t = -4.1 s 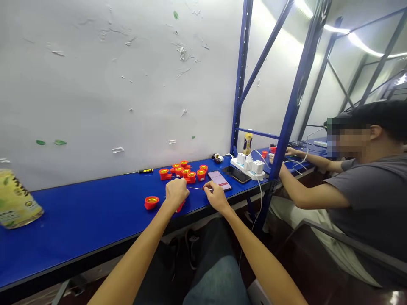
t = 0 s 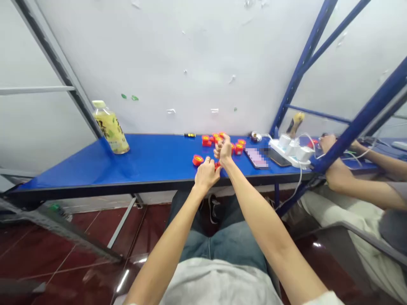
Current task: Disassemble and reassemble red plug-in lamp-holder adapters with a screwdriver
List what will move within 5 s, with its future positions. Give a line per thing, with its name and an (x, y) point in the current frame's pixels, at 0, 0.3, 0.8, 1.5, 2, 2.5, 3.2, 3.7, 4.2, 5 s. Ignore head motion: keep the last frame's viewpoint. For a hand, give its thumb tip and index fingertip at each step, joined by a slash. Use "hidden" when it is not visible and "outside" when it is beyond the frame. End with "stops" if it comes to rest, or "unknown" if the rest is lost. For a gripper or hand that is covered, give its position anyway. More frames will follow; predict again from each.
small thin metal screwdriver: hidden (217, 150) hidden hidden hidden hidden (228, 160) (226, 160) (224, 159) (222, 158)
left hand: (221, 165)/(215, 161) (220, 163)/(215, 163) (219, 165)/(216, 163) (214, 157)/(212, 157) (215, 159)/(212, 160) (216, 161)/(213, 162) (213, 161)/(208, 160) (216, 163)/(212, 163) (221, 167)/(218, 165) (221, 168)/(216, 164)
right hand: (216, 129)/(213, 134) (226, 137)/(226, 147) (218, 166)/(219, 164) (226, 160)/(227, 159) (217, 163)/(218, 162) (218, 162)/(221, 158) (228, 163)/(229, 161) (224, 161)/(224, 159) (229, 160)/(230, 159) (225, 155)/(226, 155)

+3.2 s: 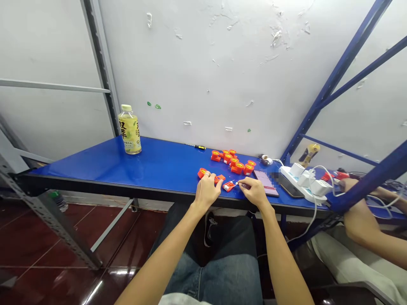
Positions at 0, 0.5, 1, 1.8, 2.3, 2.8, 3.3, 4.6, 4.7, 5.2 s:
left hand: (221, 180)/(217, 177) (224, 182)/(220, 181) (229, 187)/(225, 184) (229, 188)/(224, 183) (229, 189)/(225, 184) (229, 189)/(226, 184) (229, 188)/(225, 183) (229, 188)/(225, 183) (228, 187)/(225, 183) (226, 183)/(224, 181)
right hand: (237, 183)/(238, 181) (232, 181)/(232, 178) (238, 181)/(239, 180) (235, 175)/(235, 176) (241, 176)/(238, 180) (241, 183)/(242, 185) (240, 193)/(241, 190) (236, 191)/(235, 184) (236, 191)/(235, 184) (242, 186)/(242, 183)

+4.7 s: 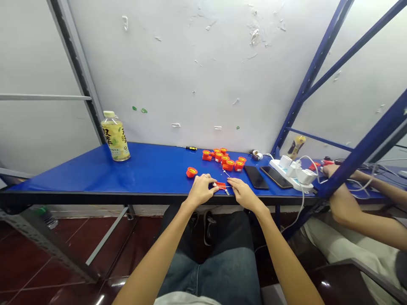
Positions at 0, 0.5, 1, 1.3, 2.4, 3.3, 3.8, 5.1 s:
red adapter housing cover: hidden hidden hidden hidden (202, 178) (208, 163) (211, 164) (218, 172)
small white plastic insert: (227, 191) (227, 191) (212, 181) (208, 177) (211, 174) stops
left hand: (220, 186)/(216, 181) (217, 181)/(215, 179) (214, 179)/(212, 175) (209, 167)/(206, 163) (199, 178)/(200, 177) (206, 164)/(206, 168) (209, 163)/(210, 168) (214, 168)/(213, 175)
right hand: (228, 188)/(226, 182) (233, 183)/(233, 180) (219, 181)/(220, 179) (217, 184)/(218, 182) (213, 184)/(215, 184) (213, 167)/(213, 166) (214, 165)/(213, 166) (216, 170)/(214, 171)

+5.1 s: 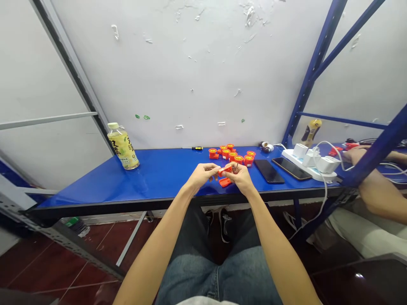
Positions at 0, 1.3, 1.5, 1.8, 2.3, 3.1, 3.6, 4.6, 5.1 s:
red adapter housing cover: (226, 169) hidden hidden (195, 184) (195, 184) (195, 184) hidden hidden hidden
small white plastic insert: (219, 173) (219, 173) (220, 175) (220, 177) (220, 176) (214, 184) hidden hidden hidden
thin metal rod: hidden (214, 169) (212, 175) (216, 176) hidden hidden (225, 188) hidden hidden
left hand: (221, 166)/(221, 173) (214, 178)/(210, 177) (212, 183)/(213, 186) (219, 190)/(218, 190) (218, 188)/(218, 185) (222, 188)/(221, 186) (224, 186)/(221, 186) stops
right hand: (223, 168)/(222, 169) (217, 172)/(218, 170) (217, 176)/(217, 172) (221, 176)/(220, 172) (221, 177)/(222, 175) (221, 185)/(219, 184) (221, 184)/(219, 185) stops

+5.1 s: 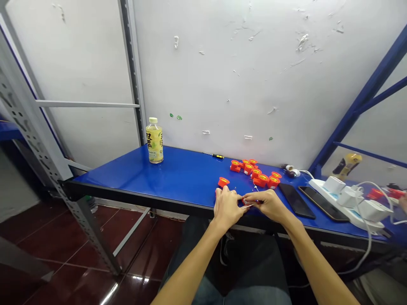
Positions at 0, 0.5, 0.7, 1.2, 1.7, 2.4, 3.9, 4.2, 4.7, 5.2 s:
left hand: (253, 204)/(246, 203) (252, 202)/(246, 204) (251, 202)/(246, 202) (249, 203)/(245, 203) (246, 204)/(248, 197) (243, 200)/(243, 201) (245, 200)/(241, 202) (245, 200)/(242, 201) (243, 194)/(243, 193) (242, 200)/(242, 200)
right hand: (249, 201)/(243, 203) (250, 201)/(243, 202) (255, 195)/(246, 193) (245, 200)/(244, 203) (246, 202)/(243, 201) (246, 200)/(245, 201) (251, 199)/(247, 200) (249, 201)/(246, 200) (262, 188)/(258, 182) (253, 200)/(252, 195)

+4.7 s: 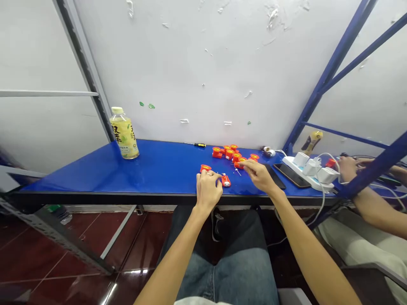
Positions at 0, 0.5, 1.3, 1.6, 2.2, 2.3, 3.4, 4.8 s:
left hand: (222, 180)/(223, 179) (222, 185)/(222, 185) (222, 188)/(224, 184) (222, 189)/(224, 184) (221, 189)/(224, 187) (221, 189)/(223, 187) stops
right hand: (239, 172)/(236, 166) (232, 183)/(231, 179) (230, 188)/(229, 185) (230, 188)/(230, 186) (232, 191)/(231, 186) (232, 191)/(231, 186) (233, 192)/(234, 188) (232, 191)/(229, 189)

